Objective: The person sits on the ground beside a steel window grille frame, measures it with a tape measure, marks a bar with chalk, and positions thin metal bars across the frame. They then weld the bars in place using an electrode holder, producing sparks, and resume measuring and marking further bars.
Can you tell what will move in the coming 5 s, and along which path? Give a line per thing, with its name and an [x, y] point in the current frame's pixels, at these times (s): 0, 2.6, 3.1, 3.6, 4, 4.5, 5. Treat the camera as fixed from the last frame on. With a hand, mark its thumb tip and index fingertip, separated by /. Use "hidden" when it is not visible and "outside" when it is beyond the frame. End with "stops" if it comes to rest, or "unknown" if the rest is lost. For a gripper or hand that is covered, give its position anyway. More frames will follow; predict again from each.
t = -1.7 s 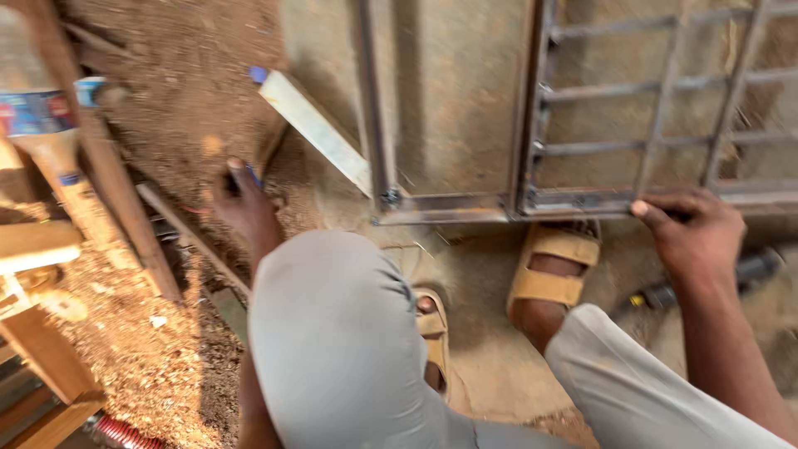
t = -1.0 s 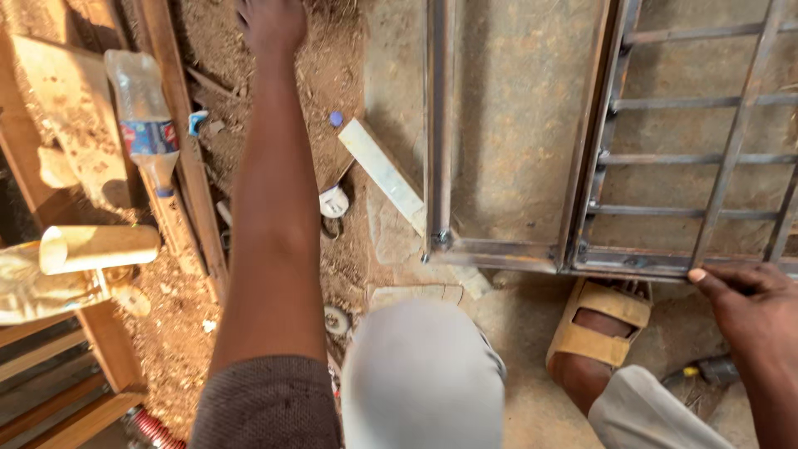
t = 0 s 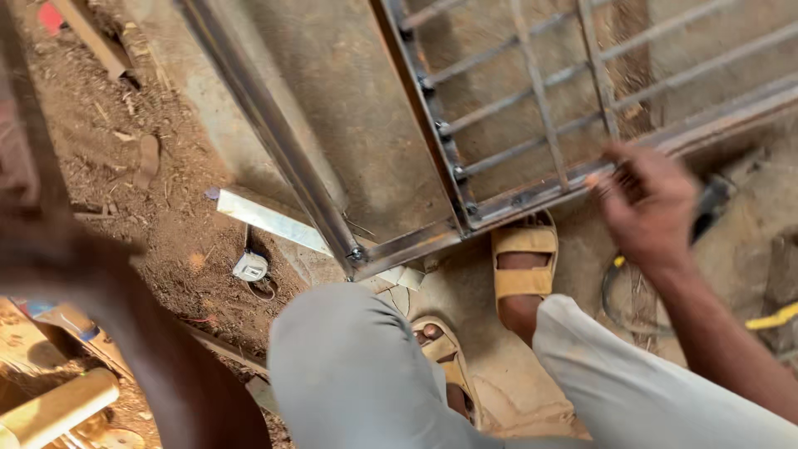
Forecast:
white and blue tape measure: [251, 267] [251, 267] [251, 267] [251, 267] [251, 267] [246, 255] [450, 247]
rusty metal hammer: [25, 137] [611, 217] [576, 248] [610, 306] [573, 296] stops
thin steel bar: [539, 94] hidden hidden [546, 146] stops
right hand: [597, 181]/[611, 156] [611, 303]/[604, 300] [573, 312]/[583, 322] [355, 205]/[337, 208] [314, 243]/[296, 255] [482, 283]/[495, 276] [464, 238]/[455, 229]

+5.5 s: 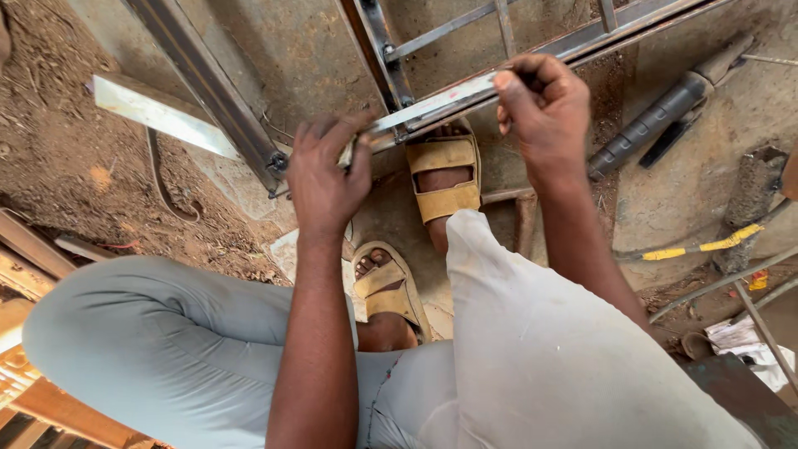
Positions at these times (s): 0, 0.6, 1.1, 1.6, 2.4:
white and blue tape measure: [352, 147] [367, 123] [355, 108] [358, 111] [397, 111]
thin steel bar: [505, 27] [512, 44] [514, 44] [512, 37] [508, 43]
left hand: [357, 141]/[359, 120] [380, 101]/[370, 98] [379, 88]/[363, 83] [377, 94]/[363, 86] [430, 74]/[424, 63]
right hand: [498, 77]/[505, 71] [507, 80]/[528, 59] [520, 84]/[527, 60] [516, 86]/[527, 65] [481, 110]/[495, 63]

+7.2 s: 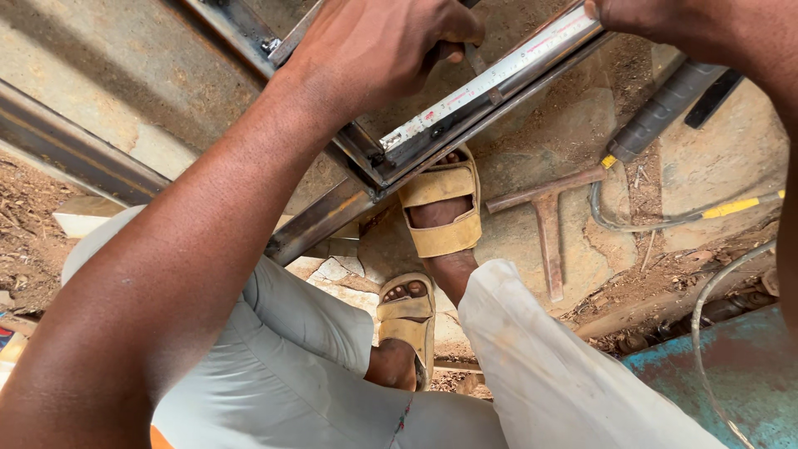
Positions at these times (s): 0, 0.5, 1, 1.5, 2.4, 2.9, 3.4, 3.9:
white and blue tape measure: [574, 25] [572, 25] [568, 23] [562, 22] [558, 22] [558, 23] outside [559, 195]
left hand: [451, 48]/[466, 31] [447, 48]/[468, 36] [455, 57]/[458, 36] [450, 58]/[468, 37] [445, 64]/[467, 43] [448, 68]/[466, 43] [455, 61]/[471, 43] [444, 54]/[459, 32]
right hand: [617, 12]/[622, 13] [617, 24]/[605, 20] [583, 18]/[611, 4] [579, 13]/outside [580, 11]/outside [577, 16]/outside [596, 40]/[637, 14] [528, 182]/[540, 176]

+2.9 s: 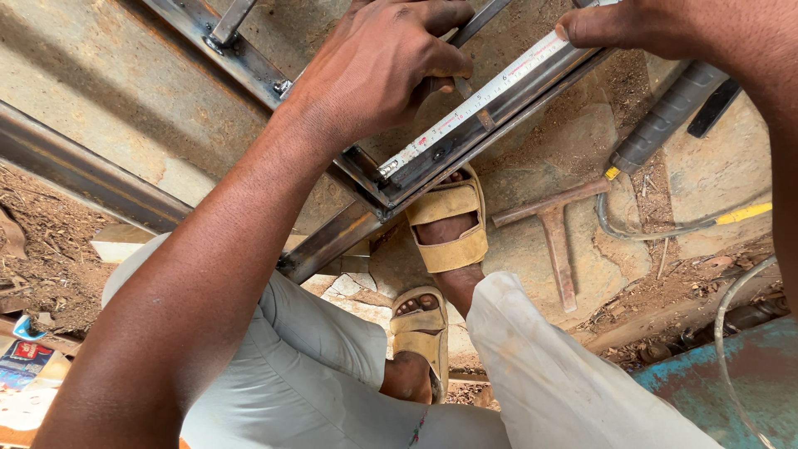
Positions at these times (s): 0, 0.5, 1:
white and blue tape measure: [554, 42] [629, 14] [565, 206]
right hand: [571, 35]/[604, 17] [590, 59]/[630, 31] [533, 194]/[544, 188]

